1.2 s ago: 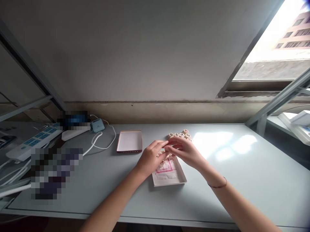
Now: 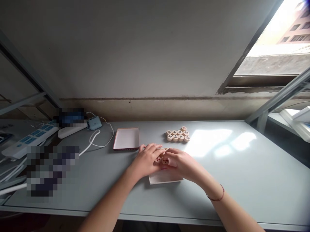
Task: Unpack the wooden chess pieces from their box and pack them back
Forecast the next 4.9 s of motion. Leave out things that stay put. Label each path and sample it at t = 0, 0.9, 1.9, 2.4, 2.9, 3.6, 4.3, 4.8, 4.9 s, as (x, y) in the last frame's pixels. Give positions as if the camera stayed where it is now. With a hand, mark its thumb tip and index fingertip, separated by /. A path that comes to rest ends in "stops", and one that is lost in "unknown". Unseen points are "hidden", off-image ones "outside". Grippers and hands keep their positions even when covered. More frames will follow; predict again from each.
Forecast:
round wooden piece, red character: (184, 129) (184, 125) (179, 133) (175, 139) (175, 143) (172, 151) (171, 158) stops
left hand: (165, 166)/(166, 153) (172, 164)/(172, 152) (168, 153)/(170, 142) (170, 158)/(172, 154) (172, 164)/(170, 164) (172, 161)/(169, 159) (168, 164)/(165, 156) (165, 167)/(166, 151) (162, 167)/(165, 151)
right hand: (165, 163)/(164, 163) (182, 126)/(183, 127) (166, 145)/(166, 142) (177, 139)/(176, 138) (175, 145)/(174, 143) (173, 153)/(172, 151) (172, 162)/(168, 162) stops

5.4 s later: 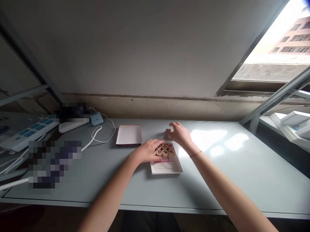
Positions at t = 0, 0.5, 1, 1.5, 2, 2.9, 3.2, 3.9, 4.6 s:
round wooden piece, black character: (171, 129) (163, 133) (156, 158) (161, 157) (155, 160) stops
round wooden piece, black character: (176, 130) (176, 130) (176, 130) (176, 130) (176, 130) (174, 129) (167, 126) (161, 158) (161, 159)
left hand: (162, 159)/(167, 142) (155, 143)/(158, 134) (154, 160)/(158, 158) (152, 163)/(158, 163) (146, 149)/(154, 150) (149, 148)/(156, 149) (158, 146)/(160, 135) (158, 161)/(161, 161) (159, 165)/(162, 146)
right hand: (169, 130)/(169, 128) (162, 134)/(162, 130) (167, 142)/(167, 139) (165, 159)/(162, 157) (159, 164)/(155, 161) (174, 132)/(175, 132) (166, 128)/(167, 132) (172, 139)/(169, 141) (162, 161)/(161, 164)

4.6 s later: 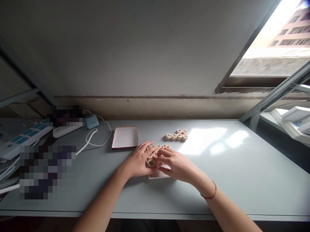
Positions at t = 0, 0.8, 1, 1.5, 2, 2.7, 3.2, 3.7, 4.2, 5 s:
round wooden piece, black character: (179, 131) (178, 130) (178, 128) (160, 142) (162, 150) (166, 164) (166, 163) stops
round wooden piece, black character: (185, 132) (185, 132) (185, 132) (185, 132) (185, 132) (185, 132) (185, 132) (183, 132) (182, 131) (174, 163)
left hand: (156, 169)/(159, 149) (155, 169)/(160, 150) (157, 165)/(160, 146) (163, 148)/(165, 139) (162, 162)/(165, 161) (165, 169)/(163, 163) (163, 168)/(166, 151) (160, 170)/(165, 151) (165, 166)/(165, 147) (171, 165)/(172, 165)
right hand: (159, 165)/(158, 168) (176, 132)/(176, 131) (176, 133)/(176, 132) (162, 144)/(161, 141) (171, 141)/(170, 139) (166, 167)/(168, 168) (165, 164)/(165, 165) (178, 137)/(178, 138) (182, 130)/(184, 132) (178, 138)/(176, 137)

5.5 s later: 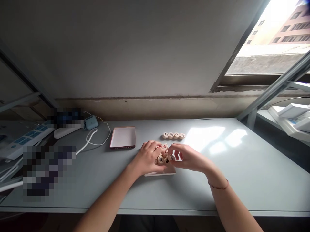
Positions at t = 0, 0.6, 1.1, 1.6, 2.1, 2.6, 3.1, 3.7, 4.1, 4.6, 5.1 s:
white chess box base: (160, 161) (159, 161) (159, 160) (156, 155) stops
round wooden piece, black character: (168, 160) (167, 158) (163, 154) stops
round wooden piece, black character: (165, 135) (165, 135) (164, 135) (158, 136) (147, 158) (146, 162) (148, 162) (146, 162) hidden hidden hidden
round wooden piece, black character: (171, 135) (171, 135) (171, 135) (171, 135) (171, 135) (171, 135) (171, 135) (170, 136) (170, 136) (158, 143) (153, 161)
left hand: (166, 167)/(165, 154) (164, 166)/(165, 147) (163, 165)/(164, 146) (161, 148)/(160, 132) (146, 162)/(147, 162) (146, 167)/(148, 165) (140, 152)/(144, 154) (150, 165)/(152, 159) (154, 169)/(153, 162) (157, 149)/(161, 142) (154, 165)/(155, 164)
right hand: (172, 162)/(170, 159) (166, 158)/(169, 159) (165, 136)/(161, 135) (159, 140)/(160, 135) (158, 144)/(158, 142) (155, 153)/(154, 148) (144, 167)/(150, 163) (167, 136)/(166, 131) (168, 137)/(166, 133) (157, 147)/(157, 143) (162, 141)/(162, 138)

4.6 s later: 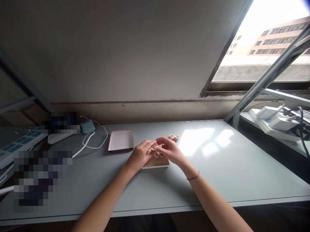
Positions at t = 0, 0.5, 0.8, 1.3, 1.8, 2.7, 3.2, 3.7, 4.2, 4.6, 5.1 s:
round wooden piece, black character: (156, 144) (151, 162) (151, 162) (151, 162) (151, 162) hidden hidden hidden hidden (151, 161) (151, 161)
round wooden piece, black character: (172, 137) (172, 137) (172, 137) (172, 137) (172, 137) (172, 137) (163, 140) (163, 146) (164, 153) (158, 161) hidden
left hand: (155, 150)/(159, 143) (152, 165)/(154, 164) (155, 170)/(155, 164) (153, 167)/(153, 166) (145, 160)/(149, 159) (152, 164)/(156, 164) (154, 153)/(158, 144) (158, 160)/(160, 159) (159, 170)/(159, 163) (155, 169)/(155, 158) (164, 169)/(164, 162)
right hand: (155, 147)/(155, 144) (159, 142)/(159, 139) (158, 148)/(157, 145) (158, 154)/(156, 151) (154, 165)/(155, 165) (169, 139)/(168, 135) (162, 141)/(161, 138) (164, 141)/(163, 138) (163, 156)/(161, 154) (159, 164)/(161, 169) (177, 139)/(173, 133)

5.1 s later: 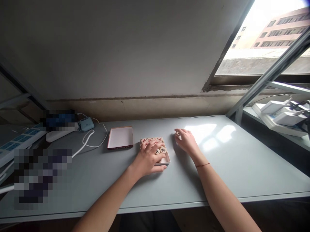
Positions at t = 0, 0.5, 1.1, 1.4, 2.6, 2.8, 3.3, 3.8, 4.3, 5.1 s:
chess box lid with printed top: (121, 138) (121, 138) (121, 138) (121, 138) (121, 138) (121, 138) (119, 137) (153, 132) (156, 146) (153, 144)
round wooden piece, black character: (178, 134) (160, 142) (168, 142) (169, 143) (165, 158) (165, 157) (165, 156) (165, 156) hidden hidden
left hand: (165, 167)/(165, 159) (163, 153)/(164, 142) (164, 159)/(162, 160) (165, 160)/(164, 161) (157, 167)/(158, 152) (158, 166)/(157, 150) (132, 141)/(131, 142) (140, 136)/(140, 129) (144, 145)/(145, 147) (142, 145)/(143, 139)
right hand: (178, 136)/(174, 130) (162, 146)/(159, 142) (166, 143)/(168, 142) (167, 148)/(170, 147) (166, 160)/(165, 156) (166, 159)/(165, 159) (166, 144)/(167, 146) (169, 136)/(168, 127) (165, 138)/(165, 144) (162, 142)/(161, 138)

